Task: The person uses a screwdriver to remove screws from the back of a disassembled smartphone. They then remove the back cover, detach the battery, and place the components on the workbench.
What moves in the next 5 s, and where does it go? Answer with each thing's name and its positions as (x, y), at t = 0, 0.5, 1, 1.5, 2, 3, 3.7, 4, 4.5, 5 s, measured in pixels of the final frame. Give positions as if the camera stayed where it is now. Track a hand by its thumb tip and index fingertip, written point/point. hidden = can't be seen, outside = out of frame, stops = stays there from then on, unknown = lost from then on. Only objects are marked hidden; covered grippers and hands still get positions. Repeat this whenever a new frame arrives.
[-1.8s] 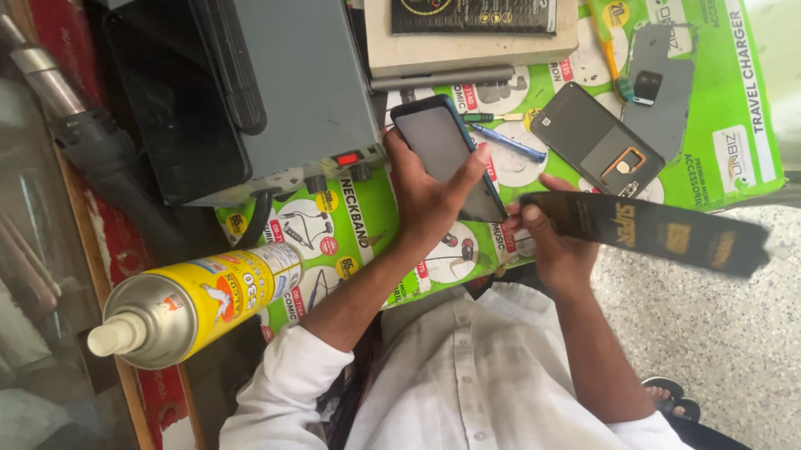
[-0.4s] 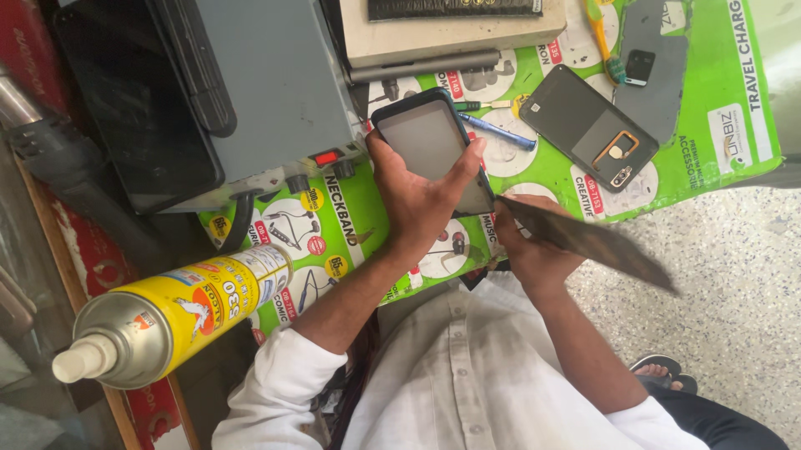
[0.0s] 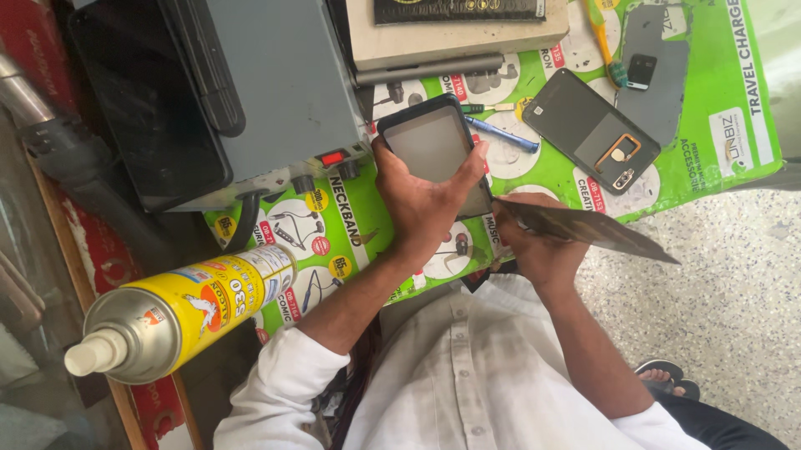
smartphone body with screen and battery: (436, 155) (435, 154) (432, 154) (427, 159) (427, 169) (456, 195) (428, 206) (430, 204) (433, 213) (460, 188)
black Varni ESD Super+ card: (586, 230) (579, 206) (564, 217) (522, 239) (513, 211) (602, 177) (555, 111) (570, 58) (520, 79) (578, 92)
left hand: (482, 150)/(425, 126) (482, 148)/(425, 124) (477, 146)/(427, 122) (472, 144)/(418, 122) (443, 131)/(428, 142) (492, 164)/(480, 144) (477, 185)/(460, 143) (480, 191)/(463, 143) (487, 207)/(460, 155) (468, 222)/(484, 127)
right hand: (498, 214)/(506, 201) (495, 204)/(509, 195) (498, 194)/(506, 187) (486, 201)/(487, 177) (479, 181)/(489, 174) (507, 146)/(521, 141) (491, 162)/(501, 132) (497, 152)/(497, 137) (483, 172)/(487, 151) (515, 168)/(517, 156)

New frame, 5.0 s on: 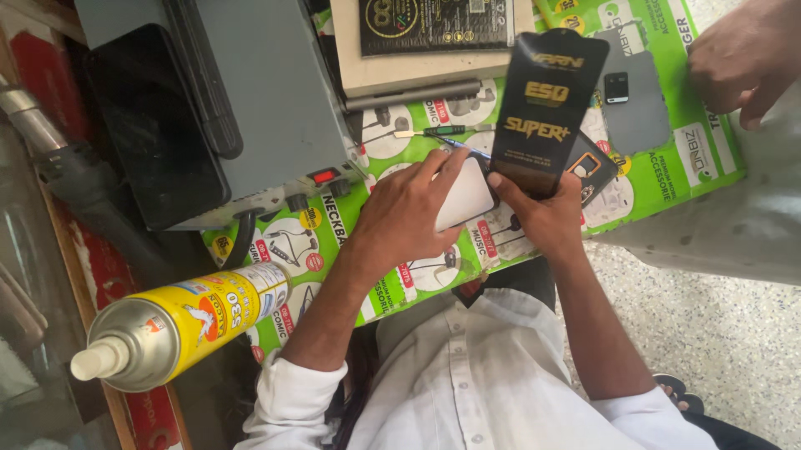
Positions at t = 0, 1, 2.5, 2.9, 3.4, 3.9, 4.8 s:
smartphone body with screen and battery: (444, 200) (443, 201) (444, 186) (434, 187) (433, 194) (436, 188) (434, 198)
black Varni ESD Super+ card: (546, 110) (527, 116) (605, 170) (549, 219) (548, 211) (596, 188) (505, 260)
left hand: (454, 232)/(463, 143) (455, 232)/(463, 148) (463, 213)/(470, 142) (459, 209)/(468, 143) (454, 204)/(470, 150) (453, 188)/(481, 150) (462, 200)/(484, 162)
right hand: (495, 180)/(497, 169) (495, 175)/(502, 163) (507, 186)/(529, 171) (494, 178)/(503, 170) (498, 177)/(511, 173) (508, 178)/(527, 167) (505, 198)/(505, 170)

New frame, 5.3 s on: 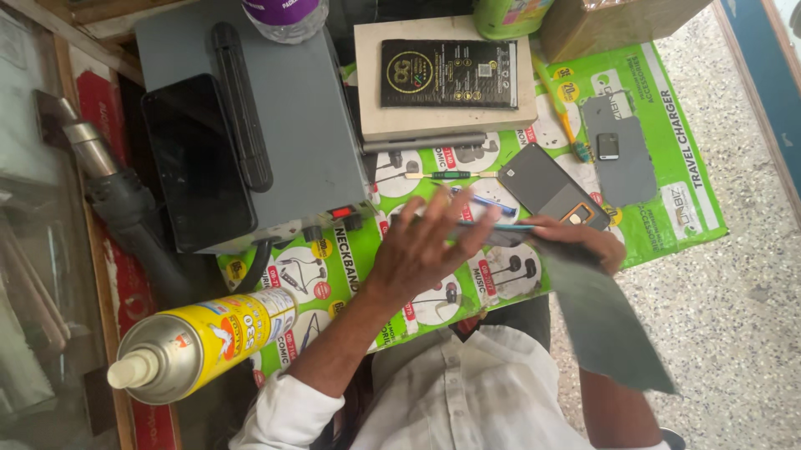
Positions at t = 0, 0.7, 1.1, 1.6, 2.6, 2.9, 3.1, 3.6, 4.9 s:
smartphone body with screen and battery: (463, 231) (445, 199) (436, 193) (438, 196) (443, 194) (439, 193) (444, 196) (445, 203) (458, 186)
black Varni ESD Super+ card: (603, 315) (519, 282) (488, 290) (579, 261) (603, 154) stops
left hand: (487, 239)/(491, 207) (428, 173)/(420, 167) (413, 160)/(397, 150) (420, 160)/(399, 150) (467, 162)/(418, 130) (472, 167)/(421, 131) (475, 168)/(426, 133) (459, 159)/(435, 137) (491, 188)/(420, 124)
right hand: (558, 252)/(539, 231) (513, 234)/(523, 217) (503, 243)/(512, 215) (505, 231)/(511, 220) (499, 230)/(484, 226) (482, 240)/(479, 232) (482, 243)/(477, 233) (480, 237)/(477, 229) (525, 231)/(500, 222)

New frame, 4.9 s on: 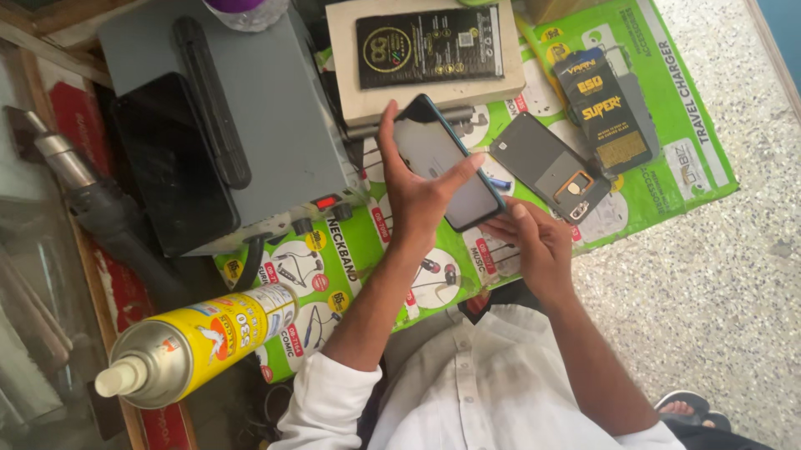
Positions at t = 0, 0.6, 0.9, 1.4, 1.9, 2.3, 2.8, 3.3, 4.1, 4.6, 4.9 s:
smartphone body with screen and battery: (447, 164) (443, 168) (451, 170) (458, 193) (461, 203) (463, 210) (459, 218) (457, 221) (454, 206) (465, 214) (464, 215)
left hand: (478, 162)/(401, 103) (484, 179)/(398, 97) (487, 185)/(413, 99) (487, 214)/(468, 111) (485, 231)/(486, 135) (478, 243)/(491, 150) (475, 253)/(490, 158) (472, 255)/(493, 158) (475, 227)/(471, 133) (489, 233)/(478, 140) (490, 238)/(476, 148)
right hand: (521, 204)/(496, 197) (502, 219)/(488, 207) (505, 219)/(500, 206) (507, 200)/(492, 192) (493, 210)/(488, 200) (497, 203)/(496, 172) (508, 191)/(499, 175) (512, 188)/(500, 179) (481, 239)/(459, 226) (478, 253)/(479, 232) (482, 255)/(480, 245)

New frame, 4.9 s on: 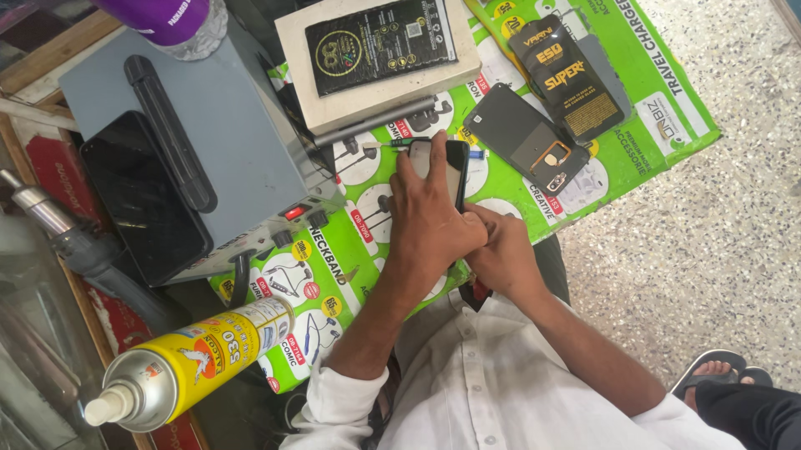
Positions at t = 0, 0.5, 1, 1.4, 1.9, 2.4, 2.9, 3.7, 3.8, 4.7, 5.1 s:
smartphone body with screen and battery: (436, 200) (441, 206) (428, 203) (428, 200) (411, 178) (395, 158) (399, 158) (373, 157) (370, 160) (352, 171) (345, 174)
blue-edged phone housing frame: hidden hidden hidden hidden (432, 176) (406, 149) (411, 149) (446, 108) (445, 110) (517, 173) (463, 217)
left hand: (463, 220)/(435, 130) (452, 213)/(446, 131) (438, 202)/(427, 128) (441, 204)/(424, 126) (432, 182)/(394, 101) (408, 181)/(371, 92) (413, 176)/(371, 91) (375, 157)/(362, 82) (370, 160)/(357, 84) (324, 190)/(350, 91) (284, 152)/(309, 80)
right hand: (461, 238)/(459, 227) (457, 241)/(443, 214) (465, 207)/(431, 192) (469, 186)/(441, 176) (455, 206)/(427, 190) (434, 211)/(421, 148) (444, 205)/(422, 145) (470, 128)/(466, 127) (479, 132)/(461, 130) (557, 188)/(542, 165) (494, 218)/(522, 232)

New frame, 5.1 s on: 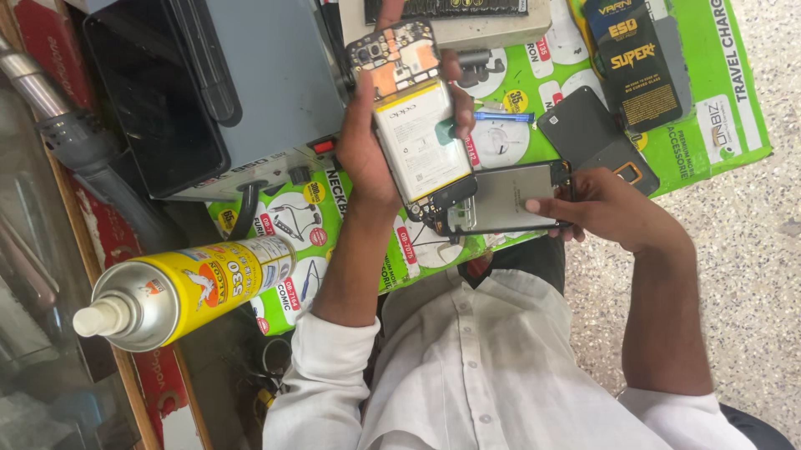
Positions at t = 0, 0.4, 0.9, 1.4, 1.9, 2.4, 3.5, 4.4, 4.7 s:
smartphone body with screen and battery: (412, 121) (410, 123) (366, 162) (364, 154) (361, 155) (376, 171) (394, 193) (392, 181) (459, 147)
left hand: (359, 79)/(397, 5) (322, 72)/(415, 19) (254, 130)/(396, 66) (278, 127)/(387, 43) (276, 143)/(387, 52) (333, 180)/(431, 113) (387, 212)/(465, 195) (385, 219)/(437, 124) (462, 161)/(430, 69)
right hand: (531, 207)/(554, 226) (555, 144)/(565, 133) (511, 168)/(503, 145) (491, 173)/(485, 160) (443, 184)/(432, 159) (507, 192)/(497, 178) (458, 116)/(446, 105) (564, 149)/(552, 144) (538, 192)/(522, 160)

